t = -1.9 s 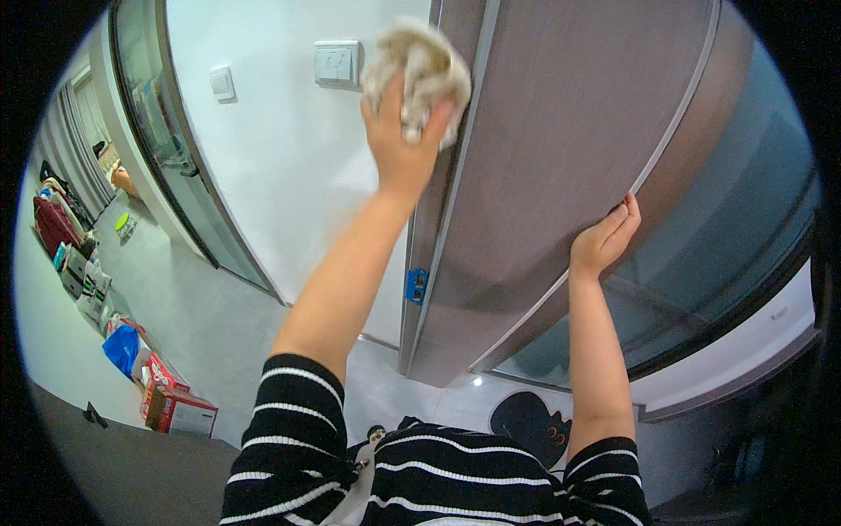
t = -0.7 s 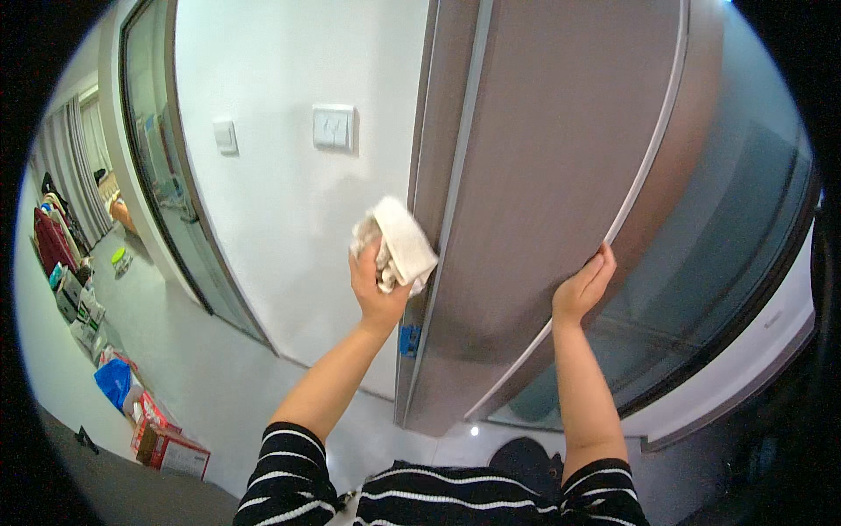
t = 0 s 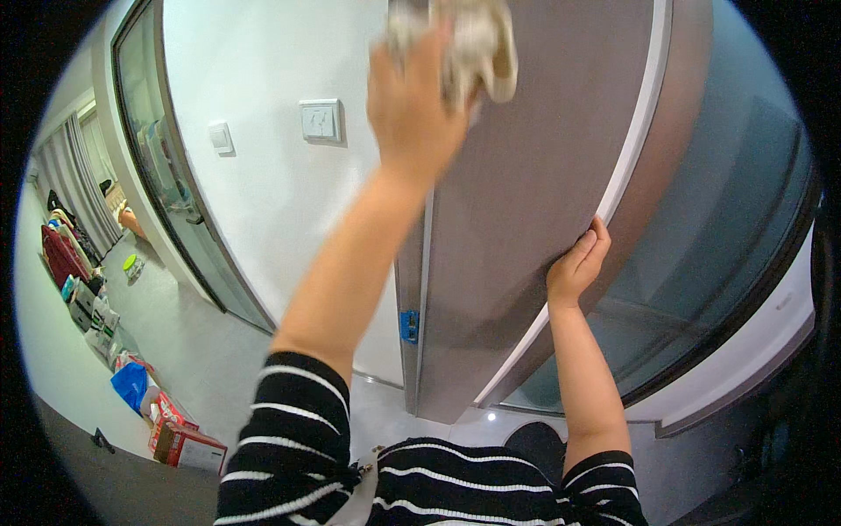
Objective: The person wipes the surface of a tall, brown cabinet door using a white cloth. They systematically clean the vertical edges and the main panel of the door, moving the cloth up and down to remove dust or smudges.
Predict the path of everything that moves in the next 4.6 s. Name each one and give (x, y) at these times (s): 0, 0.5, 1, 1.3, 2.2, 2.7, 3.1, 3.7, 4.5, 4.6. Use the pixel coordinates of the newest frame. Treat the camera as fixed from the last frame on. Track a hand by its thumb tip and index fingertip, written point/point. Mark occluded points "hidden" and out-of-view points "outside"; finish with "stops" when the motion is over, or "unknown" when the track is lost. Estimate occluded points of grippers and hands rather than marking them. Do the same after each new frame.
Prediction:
white cleaning cloth: (460, 50) (423, 298) (441, 352) (436, 299) (399, 375) (414, 347) (475, 322) (507, 245) (486, 364) (487, 365)
left hand: (467, 87)/(446, 32) (420, 315)/(418, 284) (443, 364)/(457, 356) (423, 317)/(422, 298) (402, 371)/(392, 358) (427, 352)/(409, 334) (478, 346)/(490, 336) (514, 269)/(529, 260) (460, 325)/(483, 330) (457, 323)/(482, 330)
right hand: (589, 233)/(591, 214) (592, 228)/(594, 209) (596, 226)/(600, 208) (596, 230)/(600, 212) (593, 226)/(597, 209) (593, 225)/(596, 208) (591, 228)/(594, 209) (585, 228)/(589, 206) (531, 341)/(487, 333) (531, 341)/(485, 334)

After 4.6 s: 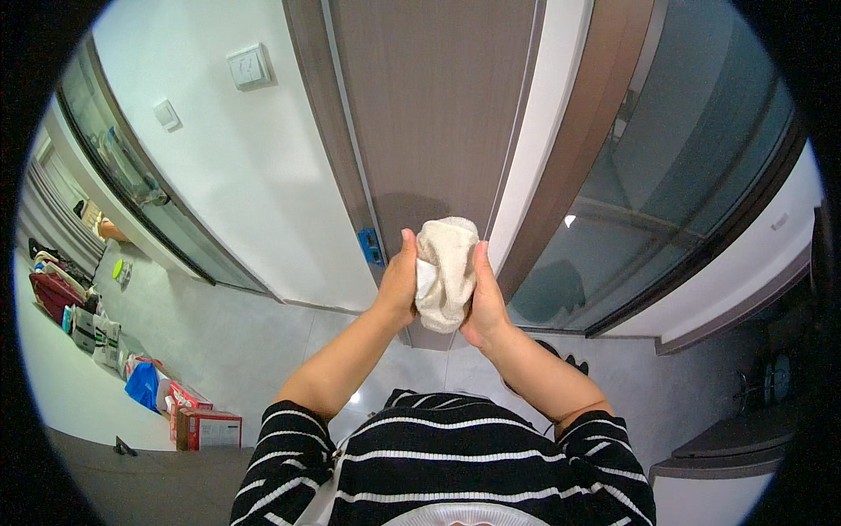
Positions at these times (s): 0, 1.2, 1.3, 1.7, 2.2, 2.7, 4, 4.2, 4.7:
white cleaning cloth: (445, 272) (437, 201) (421, 39) (441, 227) outside (480, 221) (442, 243) (467, 276) (498, 251)
left hand: (406, 230)/(439, 237) (389, 166)/(375, 130) (385, 167)/(372, 133) (392, 167)/(379, 132) (386, 171)/(374, 137) (443, 183)/(450, 147) (416, 182)/(420, 158) (440, 205)/(459, 173) (445, 213)/(455, 173)
right hand: (487, 241)/(441, 240) (446, 215)/(435, 197) (443, 81)/(435, 61) (438, 247)/(441, 239) (492, 40)/(492, 0) (477, 229)/(485, 216) (446, 266)/(447, 261) (465, 292)/(469, 289) (477, 261)/(492, 242)

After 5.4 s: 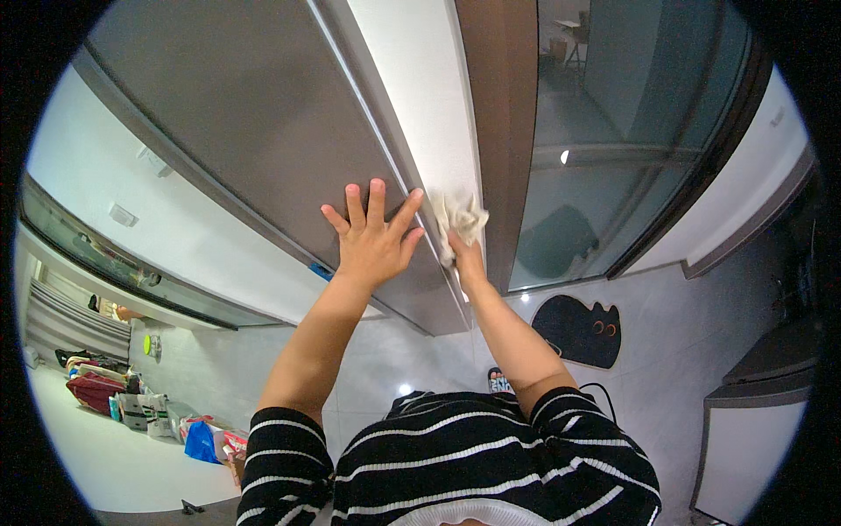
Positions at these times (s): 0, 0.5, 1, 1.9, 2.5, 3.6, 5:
white cleaning cloth: (459, 224) (450, 215) (449, 257) (290, 118) (401, 316) (373, 224) (418, 269)
left hand: (418, 227)/(419, 193) (406, 232)/(407, 196) (376, 275)/(385, 244) (364, 325)/(351, 302) (334, 342)/(325, 327) (371, 254)/(371, 245) (424, 288)/(411, 269)
right hand: (450, 237)/(448, 232) (434, 229)/(442, 207) (433, 268)/(448, 239) (310, 187)/(297, 172) (417, 317)/(402, 308) (339, 131)/(364, 63) (375, 143)/(398, 90)

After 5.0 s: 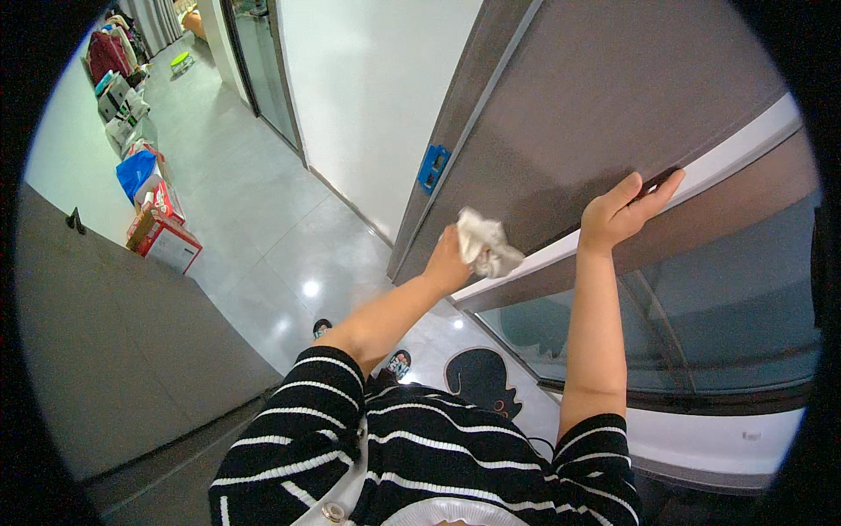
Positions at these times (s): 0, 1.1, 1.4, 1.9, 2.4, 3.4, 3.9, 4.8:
white cleaning cloth: (486, 245) (422, 183) (412, 211) (405, 223) outside (440, 128) outside (473, 88)
left hand: (472, 261)/(483, 240) (411, 212)/(409, 186) (409, 222)/(414, 200) (411, 231)/(415, 209) (490, 30)/outside (443, 154)/(459, 123) outside (469, 129)/(488, 83)
right hand: (636, 173)/(676, 172) (490, 162)/(499, 136) (493, 169)/(508, 145) (495, 172)/(508, 148) (490, 172)/(500, 144) (546, 151)/(542, 123) (606, 106)/(623, 74) (593, 142)/(608, 114)

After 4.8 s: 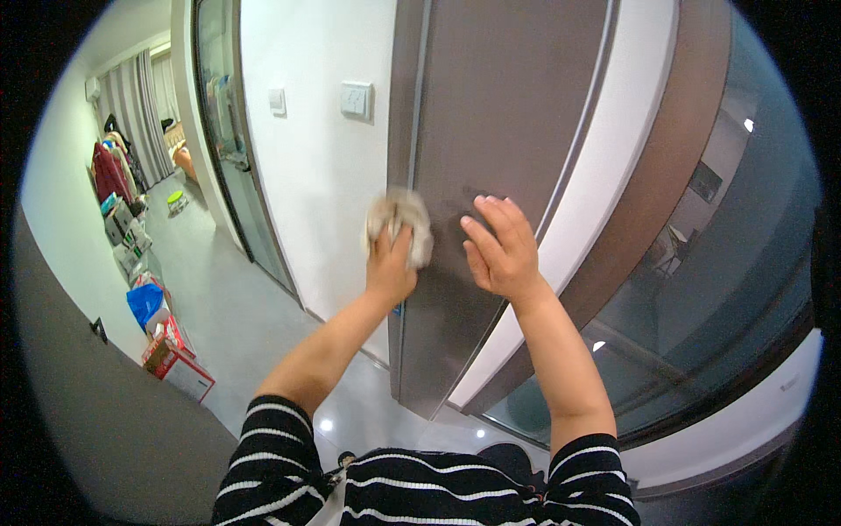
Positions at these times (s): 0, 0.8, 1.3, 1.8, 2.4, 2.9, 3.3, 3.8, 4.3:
white cleaning cloth: (398, 227) (487, 126) (535, 31) (486, 191) (437, 190) (516, 20) (432, 264) (513, 167) (515, 76)
left hand: (404, 258)/(406, 221) (486, 174)/(504, 131) (526, 11)/outside (477, 187)/(489, 158) (401, 126)/(456, 148) (551, 50)/(520, 9) (440, 280)/(449, 272) (530, 201)/(535, 174) (508, 115)/(514, 80)
right hand: (470, 241)/(467, 219) (538, 148)/(577, 121) (569, 167)/(603, 146) (557, 168)/(591, 144) (456, 177)/(476, 152) (566, 153)/(601, 136) (576, 175)/(591, 157) (557, 210)/(575, 187) (520, 271)/(546, 253)

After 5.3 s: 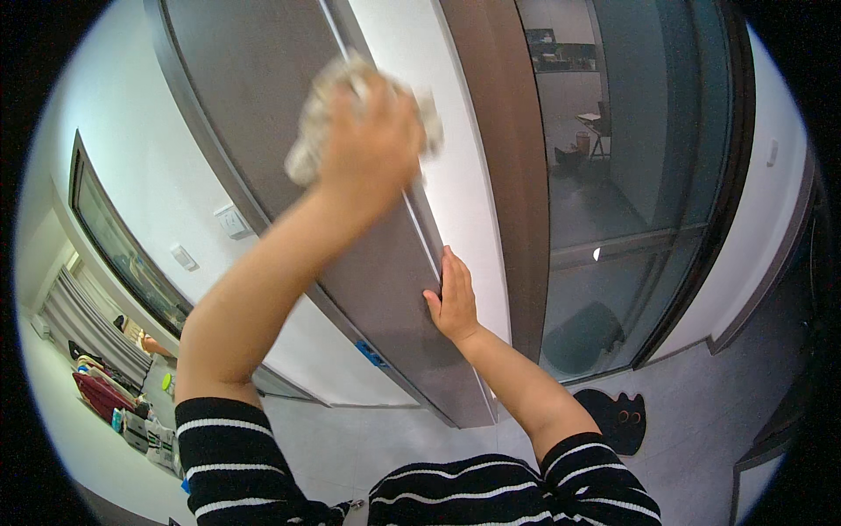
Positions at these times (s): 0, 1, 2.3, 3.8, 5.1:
white cleaning cloth: (360, 121) (391, 244) (384, 312) (207, 77) (202, 50)
left hand: (397, 133)/(393, 104) (402, 256)/(409, 234) (398, 315)/(398, 306) (233, 222)/(219, 212) (274, 214)/(271, 210)
right hand: (423, 292)/(442, 257) (421, 298)/(436, 263) (395, 203)/(402, 166) (238, 90)/(214, 85) (182, 69)/(179, 55)

